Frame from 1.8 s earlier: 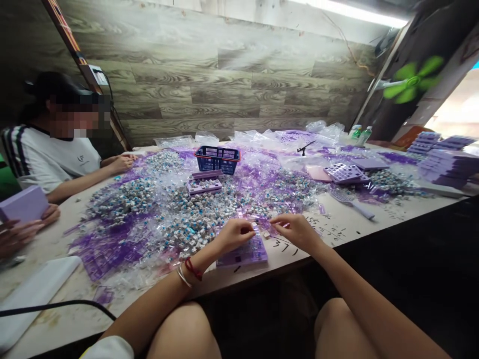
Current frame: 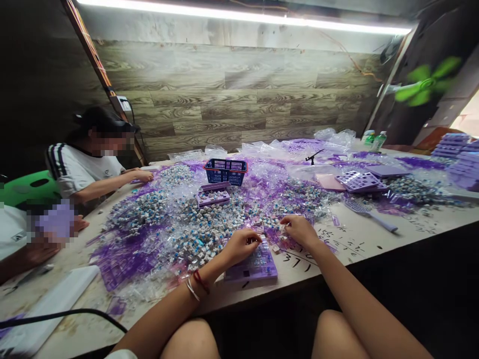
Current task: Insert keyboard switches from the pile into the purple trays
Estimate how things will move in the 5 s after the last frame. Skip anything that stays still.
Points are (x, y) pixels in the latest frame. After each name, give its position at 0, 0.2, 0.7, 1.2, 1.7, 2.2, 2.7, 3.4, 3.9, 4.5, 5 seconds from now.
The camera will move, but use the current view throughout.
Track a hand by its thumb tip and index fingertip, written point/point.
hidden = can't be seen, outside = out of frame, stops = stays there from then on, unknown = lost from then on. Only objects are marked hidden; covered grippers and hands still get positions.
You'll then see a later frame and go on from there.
small keyboard switch: (281, 221) (281, 222) (270, 211) (266, 214) (273, 215) (281, 220) (270, 261) (272, 254) stops
small keyboard switch: (260, 239) (261, 239) (260, 239) (254, 233) (237, 221) (237, 228) (238, 236) (251, 271) stops
left hand: (257, 243)/(263, 244) (257, 243)/(263, 244) (257, 243)/(264, 245) (252, 236)/(257, 236) (232, 229)/(240, 226) (224, 229)/(228, 229) (241, 238)/(238, 232) (248, 278)/(251, 278) (246, 275)/(253, 282) (246, 272)/(250, 276) (247, 270)/(248, 275)
right hand: (289, 226)/(280, 224) (287, 226)/(279, 222) (275, 219)/(267, 211) (269, 218)/(263, 215) (275, 215)/(272, 213) (279, 222)/(285, 221) (272, 262)/(274, 260) (273, 257)/(269, 256) stops

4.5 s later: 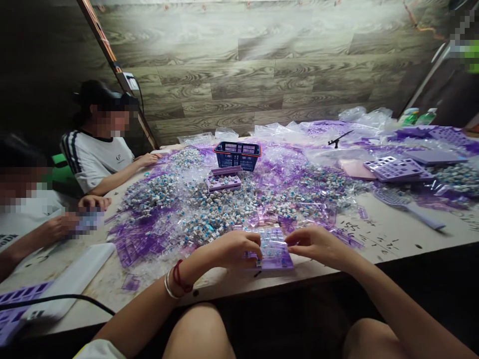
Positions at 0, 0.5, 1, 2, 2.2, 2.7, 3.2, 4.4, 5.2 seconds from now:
small keyboard switch: (287, 244) (285, 242) (285, 242) (285, 242) (285, 242) (285, 242) (287, 243) (276, 246) (281, 240)
left hand: (257, 261)/(261, 265) (258, 258)/(259, 264) (255, 259)/(257, 262) (257, 260)/(259, 262) (260, 262)/(259, 264) (261, 260)/(259, 265) (264, 262)/(259, 263) (259, 261)/(255, 255) (263, 263)/(259, 264)

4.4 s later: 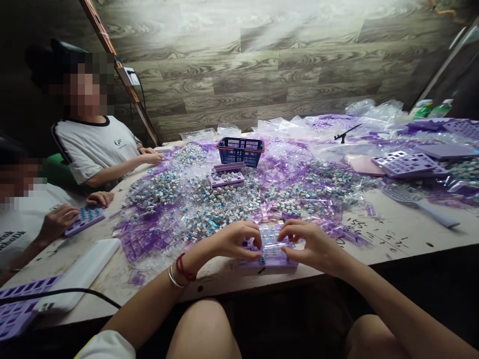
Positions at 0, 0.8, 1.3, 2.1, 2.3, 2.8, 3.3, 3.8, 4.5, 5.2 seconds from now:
small keyboard switch: (281, 243) (286, 237) (286, 238) (271, 252) (270, 255) (270, 256) (271, 258) (271, 257) (269, 255) hidden
left hand: (263, 258)/(259, 252) (267, 260)/(263, 261) (268, 260)/(264, 261) (262, 263)/(259, 254) (258, 261)/(255, 255) (256, 261)/(251, 256) (258, 264)/(247, 257) (257, 266)/(252, 260) (258, 263)/(250, 263) (253, 264)/(249, 269)
right hand: (285, 248)/(279, 246) (289, 240)/(285, 239) (288, 240)/(285, 239) (276, 255)/(271, 253) (276, 257)/(268, 255) (275, 257)/(268, 257) (275, 259)/(267, 261) (278, 257)/(274, 270) (282, 254)/(279, 269) (277, 255)/(272, 265)

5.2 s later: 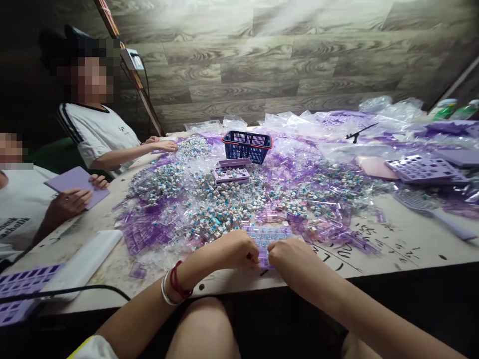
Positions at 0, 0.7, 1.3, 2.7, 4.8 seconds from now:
left hand: (256, 264)/(251, 269) (248, 185)/(247, 188) (238, 211)/(245, 209) (238, 214)/(246, 214) (235, 214)/(247, 204)
right hand: (282, 258)/(275, 267) (294, 223)/(284, 221) (296, 212)/(289, 207) (285, 207)/(280, 207) (291, 172)/(290, 171)

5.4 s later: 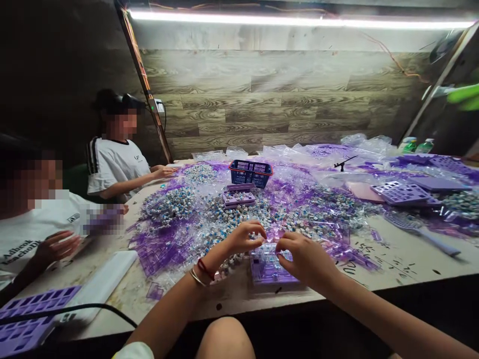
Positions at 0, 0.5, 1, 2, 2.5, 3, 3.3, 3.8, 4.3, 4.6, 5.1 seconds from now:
small keyboard switch: (277, 252) (275, 245) (265, 247) (257, 257) (254, 252) (254, 253) (256, 254) (254, 254) (255, 255) (256, 255) hidden
small keyboard switch: (264, 238) (263, 235) (260, 228) (260, 229) (260, 229) (259, 227) (259, 228) (259, 228) (259, 228) (259, 228) (260, 240)
left hand: (264, 242)/(266, 242) (267, 240)/(264, 232) (263, 232)/(259, 225) (262, 233)/(259, 226) (260, 233)/(259, 226) (259, 231)/(258, 225) (261, 231)/(259, 225) (260, 231)/(258, 225) (260, 232)/(259, 225) (261, 232)/(259, 225) (262, 245)/(260, 240)
right hand: (280, 254)/(275, 255) (277, 250)/(272, 242) (271, 250)/(266, 242) (263, 259)/(256, 264) (260, 258)/(254, 265) (260, 259)/(254, 263) (260, 259)/(257, 263) (259, 256)/(255, 262) (259, 257)/(254, 261) (259, 257)/(255, 260) (267, 247)/(264, 249)

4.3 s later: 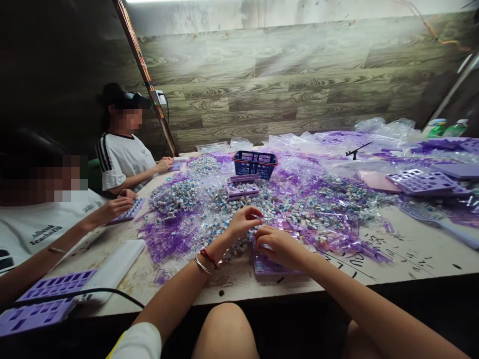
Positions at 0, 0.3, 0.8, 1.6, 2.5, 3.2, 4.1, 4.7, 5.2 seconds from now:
small keyboard switch: (262, 219) (262, 219) (262, 231) (259, 246) stops
left hand: (263, 223)/(261, 216) (264, 223)/(261, 216) (263, 235)/(262, 230) (255, 251)/(260, 246) (255, 250)/(260, 246) (255, 252)/(262, 248) (253, 252)/(263, 248) (254, 254)/(265, 251) (245, 260)/(263, 251)
right hand: (261, 247)/(257, 251) (261, 247)/(257, 250) (268, 238)/(266, 239) (267, 248)/(262, 247) (265, 248)/(260, 250) stops

